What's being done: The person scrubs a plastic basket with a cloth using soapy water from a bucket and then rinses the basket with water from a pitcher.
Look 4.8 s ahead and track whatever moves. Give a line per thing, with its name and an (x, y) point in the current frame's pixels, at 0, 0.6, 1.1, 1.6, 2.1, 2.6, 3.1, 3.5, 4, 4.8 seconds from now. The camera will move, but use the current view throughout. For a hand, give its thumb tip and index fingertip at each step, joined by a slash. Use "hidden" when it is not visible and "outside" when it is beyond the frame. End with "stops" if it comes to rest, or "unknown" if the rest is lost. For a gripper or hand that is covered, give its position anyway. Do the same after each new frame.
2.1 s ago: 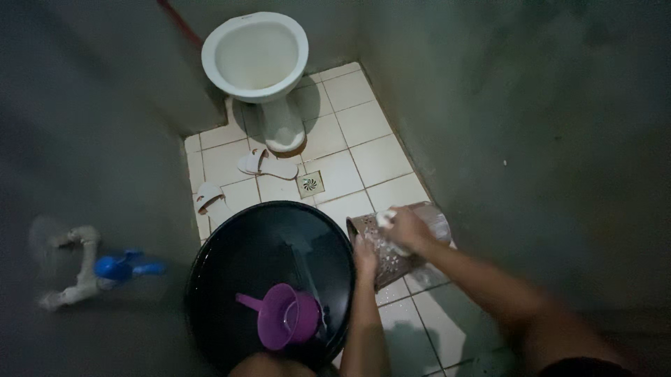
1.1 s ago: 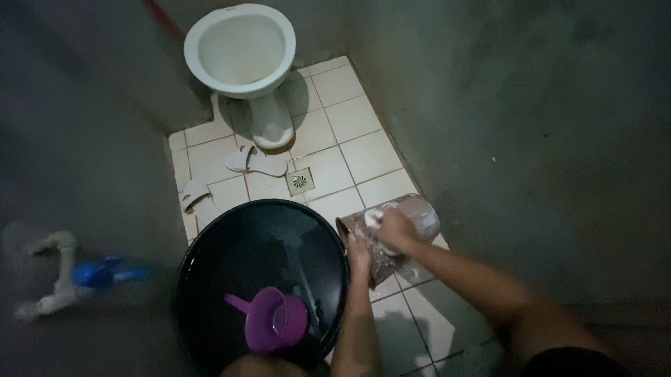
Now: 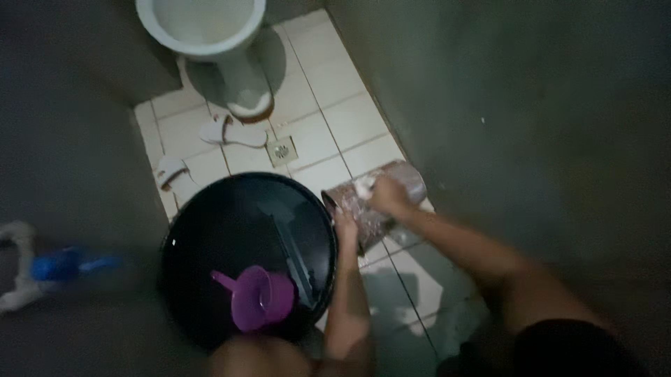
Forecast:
white scrub brush: (368, 193) (381, 190) (381, 168) (346, 203) (349, 194) (354, 194) (383, 180) (401, 169) (406, 167) (363, 191)
left hand: (344, 204)/(329, 198) (347, 206)/(339, 198) (355, 216)/(353, 202) (333, 201)/(339, 201) (341, 205)/(341, 202) (349, 211)/(354, 210) (337, 198)/(339, 197) (338, 198)/(334, 195) (337, 204)/(332, 202) (346, 210)/(342, 202)
right hand: (364, 201)/(370, 182) (371, 202)/(382, 187) (374, 181)/(382, 161) (339, 203)/(343, 191) (348, 195)/(356, 186) (354, 196)/(360, 186) (382, 191)/(383, 179) (393, 178)/(398, 170) (394, 171)/(405, 166) (352, 187)/(362, 173)

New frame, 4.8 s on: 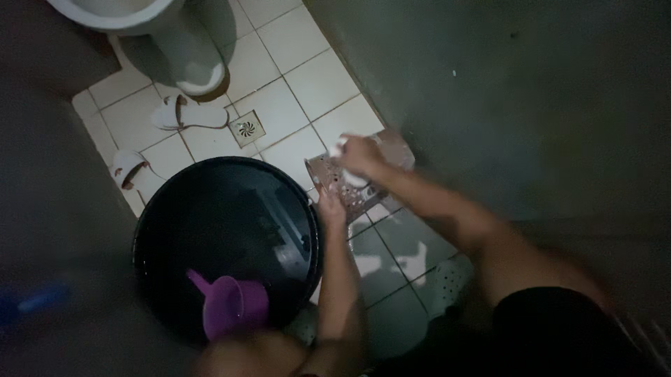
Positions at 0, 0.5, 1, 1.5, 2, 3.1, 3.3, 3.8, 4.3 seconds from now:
brown plastic basket: (360, 173) (362, 170) (360, 164) (364, 168) (365, 169) (368, 165) (351, 161) (350, 161) (357, 161)
white scrub brush: (347, 163) (353, 153) (341, 166) (337, 171) (334, 174) (336, 168) (335, 179) (332, 182) (334, 170)
left hand: (332, 185)/(328, 178) (336, 188)/(340, 184) (341, 191)/(338, 184) (330, 177)/(328, 171) (330, 183)/(321, 168) (336, 179)/(332, 166) (315, 169)/(320, 160) (313, 165)/(328, 166) (328, 180)/(335, 180)
right hand: (334, 162)/(343, 145) (340, 156)/(350, 146) (331, 167)/(335, 152) (329, 171)/(333, 151) (325, 173)/(333, 162) (325, 167)/(332, 155) (325, 180)/(331, 160) (323, 181)/(330, 168) (325, 168)/(334, 161)

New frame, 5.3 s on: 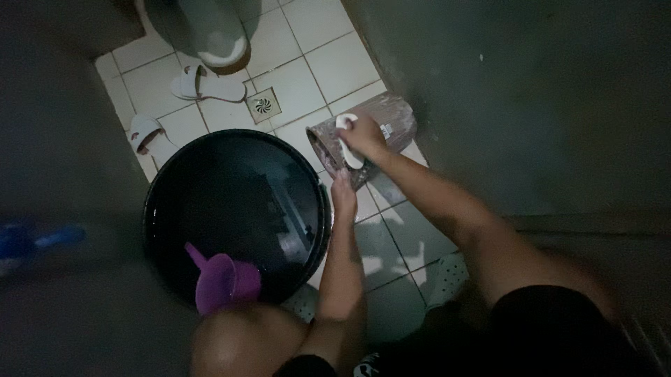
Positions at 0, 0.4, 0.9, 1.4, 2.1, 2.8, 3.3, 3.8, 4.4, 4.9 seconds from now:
brown plastic basket: (363, 137) (371, 149) (372, 158) (362, 153) (371, 162) (351, 143) (361, 153) (365, 150) (367, 145) (372, 141)
white scrub brush: (348, 140) (350, 145) (353, 148) (349, 141) (349, 158) (351, 139) (339, 153) (339, 148) (350, 139) (349, 142)
left hand: (344, 167)/(351, 169) (337, 165)/(345, 170) (339, 167)/(344, 171) (327, 160)/(332, 166) (331, 148)/(335, 151) (326, 143)/(334, 151) (321, 142)/(322, 139) (327, 149)/(330, 140) (326, 136)/(332, 139) (331, 138)/(340, 147)
right hand: (337, 132)/(348, 120) (339, 138)/(350, 128) (344, 139)/(355, 130) (335, 134)/(349, 124) (337, 149)/(345, 134) (339, 131)/(351, 125) (328, 152)/(333, 134) (329, 146)/(337, 129) (336, 132)/(348, 119) (339, 139)/(346, 128)

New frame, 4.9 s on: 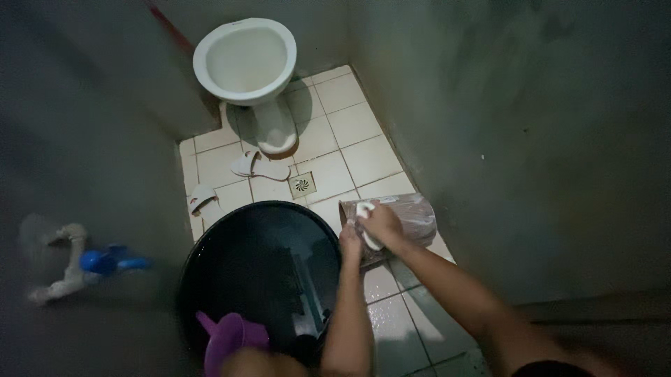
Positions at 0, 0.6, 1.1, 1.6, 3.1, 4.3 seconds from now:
white scrub brush: (367, 224) (378, 213) (376, 213) (369, 220) (368, 231) (377, 220)
left hand: (351, 220)/(358, 228) (359, 232)/(367, 230) (356, 222)/(364, 225) (353, 219)/(363, 227) (354, 227)/(365, 235) (363, 227)/(369, 242)
right hand: (358, 221)/(365, 212) (368, 203)/(382, 192) (366, 205)/(377, 199) (359, 214)/(370, 204) (360, 224)/(370, 221) (367, 212)/(378, 207)

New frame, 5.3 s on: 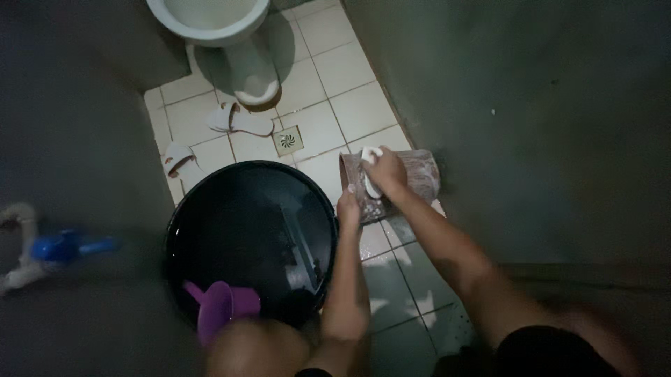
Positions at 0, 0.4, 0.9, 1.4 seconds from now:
white scrub brush: (371, 172) (367, 183) (363, 187) (357, 191)
right hand: (361, 165)/(372, 161) (357, 176)/(367, 168) (353, 182)/(363, 176) (350, 187)/(357, 172)

